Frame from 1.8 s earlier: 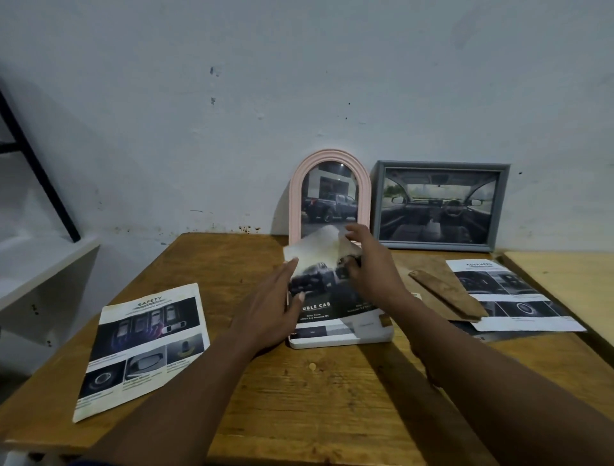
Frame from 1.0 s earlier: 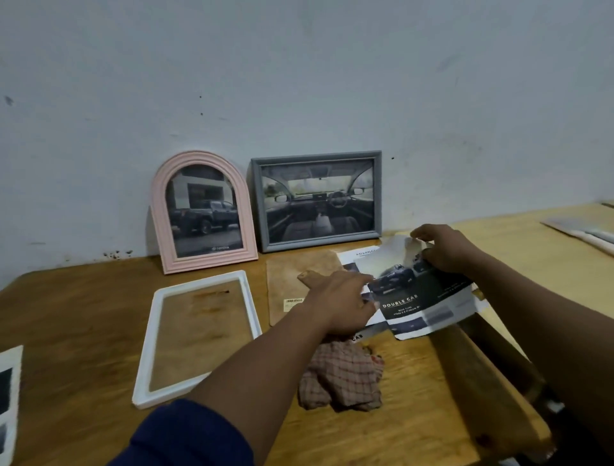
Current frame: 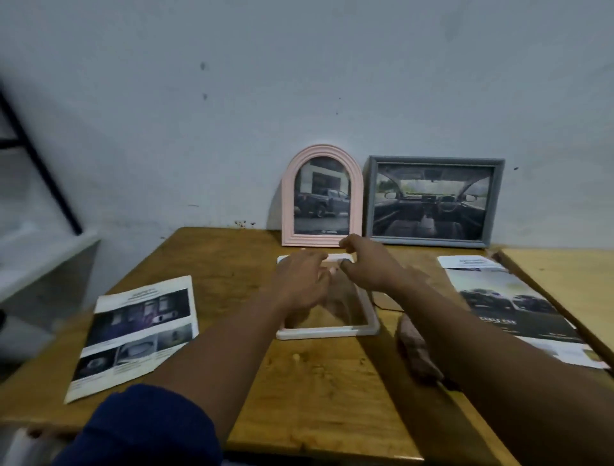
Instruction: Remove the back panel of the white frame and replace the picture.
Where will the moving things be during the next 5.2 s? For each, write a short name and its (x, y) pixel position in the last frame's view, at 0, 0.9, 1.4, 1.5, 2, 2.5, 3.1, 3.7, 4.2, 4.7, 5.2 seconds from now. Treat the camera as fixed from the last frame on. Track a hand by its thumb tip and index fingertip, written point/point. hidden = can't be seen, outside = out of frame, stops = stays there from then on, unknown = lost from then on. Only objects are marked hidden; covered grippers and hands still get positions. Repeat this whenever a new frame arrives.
yellow truck picture with Safety page on reverse: (136, 332) (227, 300) (328, 293) (324, 293) (318, 295) (321, 293) (321, 293) (321, 293) hidden hidden hidden
brown back panel with stand: (417, 279) (417, 279) (417, 279) (417, 279) (417, 279) (417, 279) (404, 280) (365, 271) (312, 292) stops
left hand: (333, 268)/(329, 251) (190, 291)/(186, 272) (303, 292)/(301, 275) (298, 293)/(296, 280) (291, 290)/(285, 282) (295, 295)/(289, 274) (299, 285)/(293, 273) (295, 277)/(289, 262) (290, 275)/(285, 256) (291, 286)/(290, 270) (299, 282)/(294, 259)
right hand: (337, 262)/(338, 243) (224, 296)/(217, 260) (344, 297)/(342, 276) (340, 296)/(338, 275) (336, 289)/(331, 280) (361, 289)/(367, 270) (407, 284)/(415, 272) (378, 266)/(373, 260) (320, 285)/(321, 275) (314, 288)/(320, 278) (327, 280)/(334, 275)

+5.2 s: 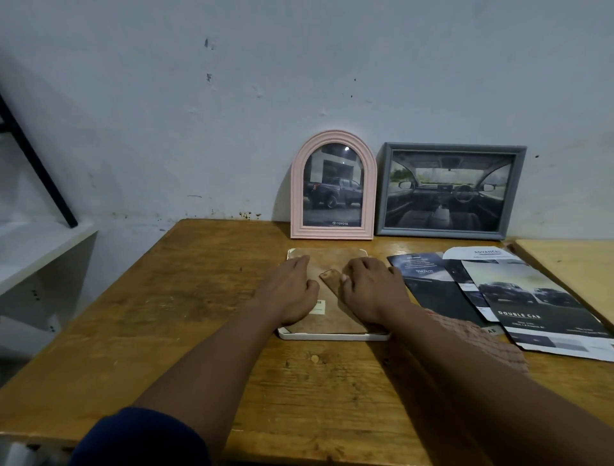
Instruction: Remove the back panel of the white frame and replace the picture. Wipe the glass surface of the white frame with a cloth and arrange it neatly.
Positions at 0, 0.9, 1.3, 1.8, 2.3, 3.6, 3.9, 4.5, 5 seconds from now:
yellow truck picture with Safety page on reverse: hidden hidden hidden hidden (322, 294) (338, 299) stops
white picture frame: (331, 295) (331, 295) (331, 295) (330, 261) (323, 291) (340, 296) stops
pink checkered cloth: (478, 339) (478, 339) (478, 339) (478, 339) (478, 339) (364, 270) (315, 278) (345, 270) (343, 291)
left hand: (314, 276)/(307, 251) (316, 271)/(307, 244) (315, 270)/(305, 246) (310, 190)/(318, 215) (313, 274)/(293, 252) (308, 265)/(296, 242) (306, 266)/(293, 238) (312, 268)/(291, 243) (309, 267)/(291, 246)
right hand: (343, 274)/(350, 269) (342, 267)/(353, 260) (358, 273)/(367, 265) (370, 195)/(356, 191) (343, 283)/(352, 262) (344, 256)/(333, 240) (318, 272)/(305, 258) (326, 297)/(342, 267) (337, 312)/(340, 276)

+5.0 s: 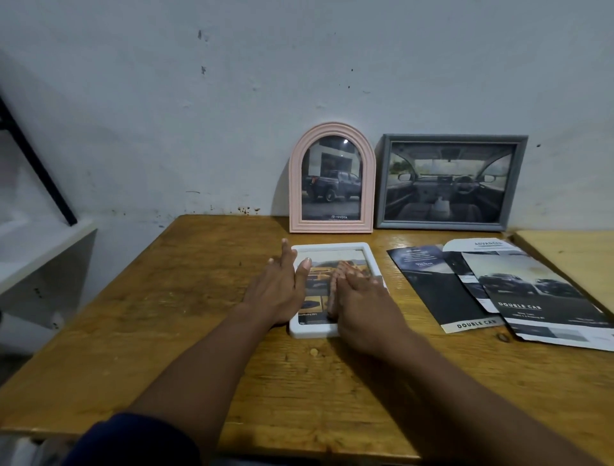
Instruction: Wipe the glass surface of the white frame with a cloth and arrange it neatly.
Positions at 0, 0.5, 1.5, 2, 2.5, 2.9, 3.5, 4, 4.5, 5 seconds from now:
pink checkered cloth: (341, 284) (342, 309) (390, 281) (363, 267) (330, 329) (340, 343) (319, 279) (318, 256) (329, 250) (401, 298)
left hand: (308, 261)/(289, 240) (305, 259)/(290, 242) (309, 255)/(295, 236) (325, 281)/(301, 249) (322, 266)/(296, 248) (359, 314)/(331, 252) (314, 269)/(299, 246) (303, 236)/(291, 214) (309, 266)/(294, 238) (308, 265)/(290, 243)
right hand: (336, 306)/(339, 269) (359, 315)/(334, 302) (406, 280)/(382, 266) (366, 274)/(363, 251) (305, 333)/(293, 306) (359, 277)/(360, 273) (358, 289)/(363, 267) (359, 263)/(363, 241) (335, 264)/(332, 242) (420, 298)/(400, 289)

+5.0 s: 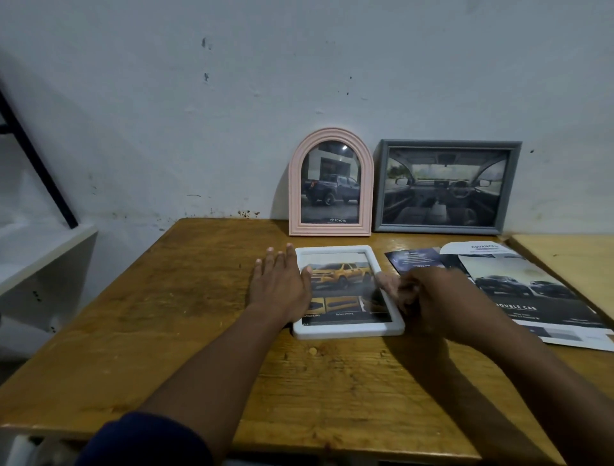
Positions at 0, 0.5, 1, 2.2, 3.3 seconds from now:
yellow truck picture with Safety page on reverse: (341, 288) (341, 288) (334, 280) (236, 179) (239, 176)
white picture frame: (342, 290) (342, 290) (333, 282) (242, 184) (244, 181)
pink checkered cloth: (398, 293) (423, 334) (423, 334) hidden hidden
left hand: (308, 265)/(289, 244) (312, 274)/(300, 265) (311, 276)/(302, 248) (232, 220)/(193, 172) (236, 213)/(213, 175)
right hand: (417, 295)/(398, 287) (376, 277)/(383, 267) (364, 267)/(375, 255) (272, 211)/(285, 178) (260, 207)/(268, 179)

